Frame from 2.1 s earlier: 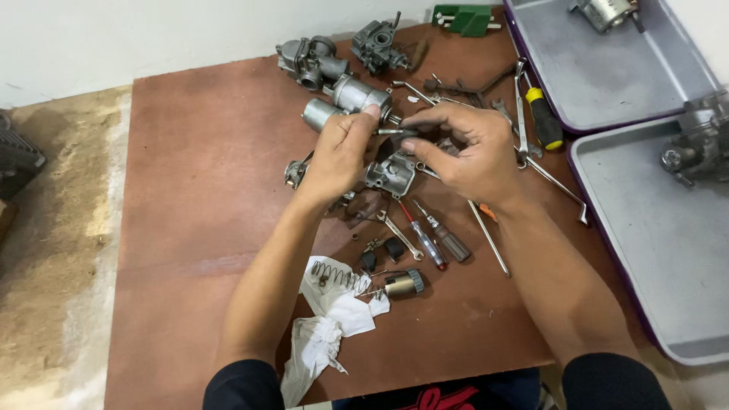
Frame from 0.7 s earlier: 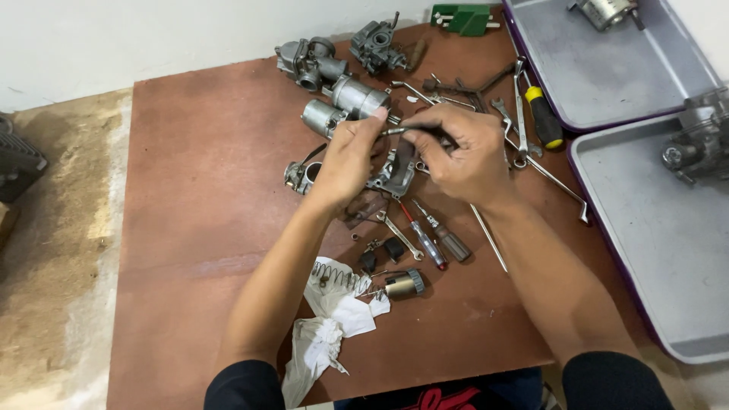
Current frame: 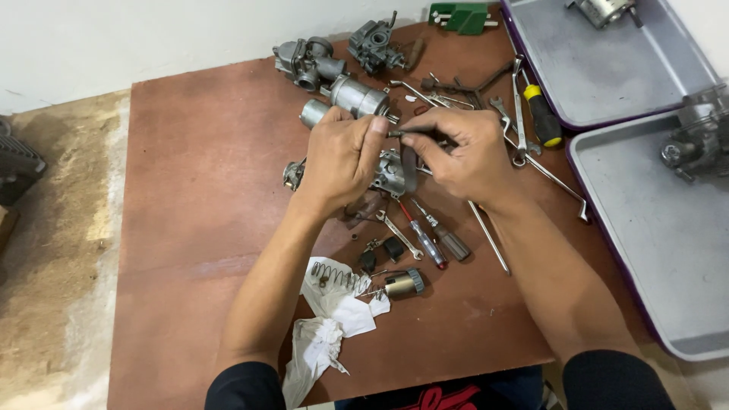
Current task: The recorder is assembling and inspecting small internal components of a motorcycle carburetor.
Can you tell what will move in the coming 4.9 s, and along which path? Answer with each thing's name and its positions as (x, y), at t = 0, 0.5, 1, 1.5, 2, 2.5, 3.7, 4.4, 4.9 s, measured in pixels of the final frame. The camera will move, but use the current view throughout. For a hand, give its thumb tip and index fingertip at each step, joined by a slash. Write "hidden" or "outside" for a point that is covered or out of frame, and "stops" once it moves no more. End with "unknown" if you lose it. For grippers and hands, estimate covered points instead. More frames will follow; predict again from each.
small metal carburetor jet tube: (393, 133) (388, 133) (388, 133) (388, 135) (387, 133) (387, 131) (398, 107) (398, 111) (404, 118)
dark strip of sandpaper: (409, 150) (403, 146) (406, 140) (401, 152) (395, 144) (395, 146) (426, 126) (420, 122) (430, 123)
left hand: (382, 122)/(374, 149) (375, 112)/(367, 165) (375, 112)/(370, 166) (375, 113)/(367, 165) (372, 110)/(366, 162) (370, 109)/(366, 161) (391, 118)/(393, 119) (391, 120)/(395, 120) (398, 126)/(398, 124)
right hand: (403, 133)/(403, 134) (404, 134)/(402, 134) (406, 131)/(406, 137) (400, 140)/(404, 143) (405, 137)/(399, 142) (404, 139)/(406, 134) (431, 117)/(430, 99) (423, 126)/(441, 118) (415, 135)/(442, 122)

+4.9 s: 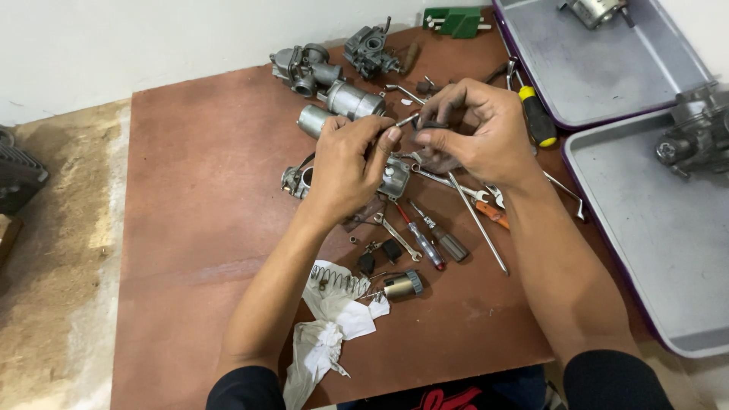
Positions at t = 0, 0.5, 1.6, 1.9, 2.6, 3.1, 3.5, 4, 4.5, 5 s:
dark strip of sandpaper: (429, 126) (431, 122) (415, 116) (419, 120) (434, 113) (419, 113) (416, 116) (420, 121) (418, 124) (416, 127)
right hand: (414, 138)/(441, 125) (435, 138)/(421, 117) (408, 116)/(406, 112) (417, 115)/(412, 110) (430, 109)/(429, 98) (419, 114)/(419, 103) (416, 118)/(416, 111) (420, 116)/(414, 115) (414, 122)/(412, 119) (416, 124)/(412, 121)

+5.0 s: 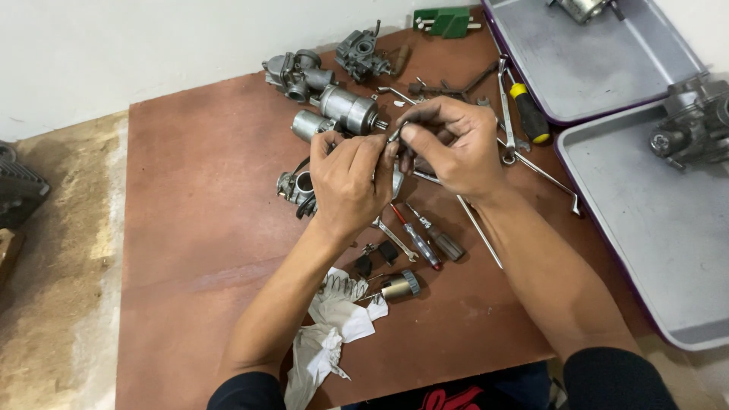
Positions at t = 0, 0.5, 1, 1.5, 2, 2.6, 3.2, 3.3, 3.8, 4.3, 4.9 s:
dark strip of sandpaper: (404, 126) (408, 123) (417, 111) (402, 123) (410, 122) (414, 122) (407, 125) (408, 125) (417, 112) (421, 117) (410, 138)
right hand: (405, 124)/(400, 121) (408, 116)/(400, 120) (423, 104)/(410, 104) (404, 122)/(400, 114) (413, 120)/(405, 122) (416, 121)/(408, 125) (409, 123)/(403, 125) (411, 123)/(403, 124) (425, 103)/(413, 92) (429, 106)/(443, 90) (411, 126)/(407, 127)

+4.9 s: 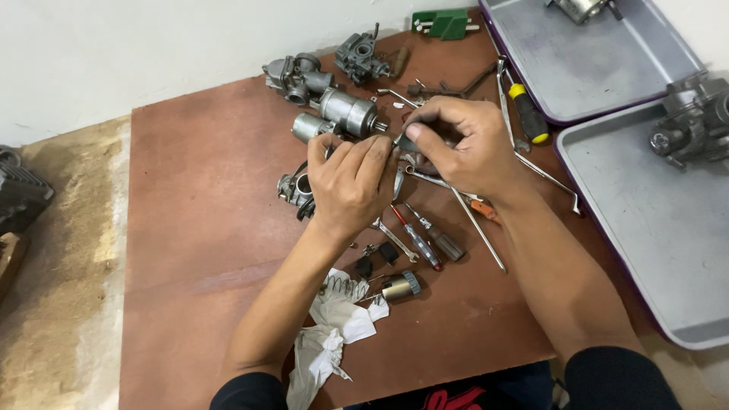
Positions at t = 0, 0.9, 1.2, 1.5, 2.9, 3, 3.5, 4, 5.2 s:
small metal carburetor jet tube: (398, 139) (386, 120) (390, 127) (392, 136) (398, 130) (399, 130) (398, 134) (392, 129) (394, 126)
dark strip of sandpaper: (409, 141) (415, 107) (405, 114) (400, 128) (413, 114) (414, 114) (412, 117) (408, 119) (413, 110)
left hand: (394, 143)/(392, 136) (383, 134)/(387, 135) (389, 139)/(391, 138) (392, 144)/(389, 143) (394, 149)/(381, 116) (399, 159)/(385, 120) (403, 152)/(400, 143) (385, 137)/(389, 133) (382, 137)/(383, 130)
right hand: (410, 130)/(406, 131) (422, 102)/(417, 97) (409, 114)/(405, 107) (403, 126)/(401, 120) (418, 112)/(417, 109) (418, 109)/(418, 106) (417, 113)/(416, 110) (408, 116)/(406, 116) (411, 118)/(437, 90)

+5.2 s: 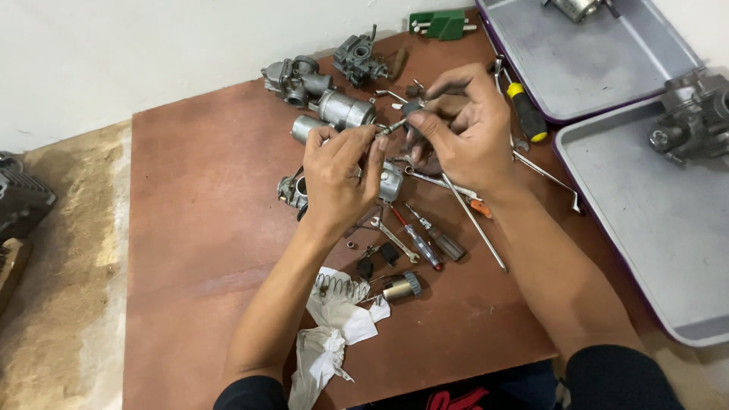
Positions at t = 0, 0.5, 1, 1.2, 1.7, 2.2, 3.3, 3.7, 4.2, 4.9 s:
small metal carburetor jet tube: (393, 126) (390, 128) (388, 132) (392, 132) (394, 139) (388, 140) (381, 148) (384, 150) (382, 147) (384, 143)
dark strip of sandpaper: (411, 110) (409, 120) (407, 132) (411, 130) (412, 139) (405, 140) (388, 149) (395, 153) (390, 150) (407, 141)
left hand: (380, 138)/(382, 131) (378, 137)/(379, 132) (377, 139)/(384, 135) (376, 138)/(386, 143) (379, 137)/(388, 145) (371, 133)/(365, 166) (372, 137)/(363, 173) (373, 139)/(364, 173) (372, 138)/(367, 172) (361, 129)/(364, 174)
right hand: (410, 119)/(435, 90) (410, 129)/(401, 113) (415, 133)/(403, 130) (411, 131)/(405, 127) (409, 141)/(411, 136) (403, 143)/(406, 136) (397, 145)/(398, 155) (397, 151)/(410, 158) (401, 141)/(390, 149) (389, 146)/(395, 133)

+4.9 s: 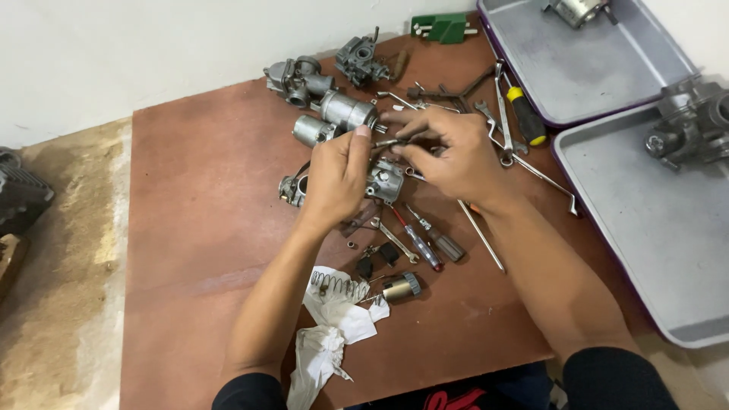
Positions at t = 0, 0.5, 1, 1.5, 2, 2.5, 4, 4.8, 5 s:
small metal carburetor jet tube: (385, 143) (374, 140) (362, 128) (368, 125) (383, 131) (425, 90) (426, 106) (429, 101) (431, 100)
dark strip of sandpaper: (408, 141) (413, 135) (402, 134) (383, 111) (399, 119) (444, 95) (439, 93) (445, 87) (446, 87)
left hand: (362, 130)/(365, 174) (350, 121)/(349, 170) (350, 118)/(341, 149) (353, 118)/(351, 147) (376, 126)/(392, 166) (420, 81)/(431, 135) (426, 104)/(427, 143) stops
right hand: (390, 146)/(396, 134) (415, 145)/(419, 94) (399, 137)/(397, 114) (384, 119)/(381, 106) (392, 118)/(387, 99) (435, 91)/(440, 55) (429, 97)/(433, 92) (438, 89)/(442, 89) (434, 90)/(442, 92)

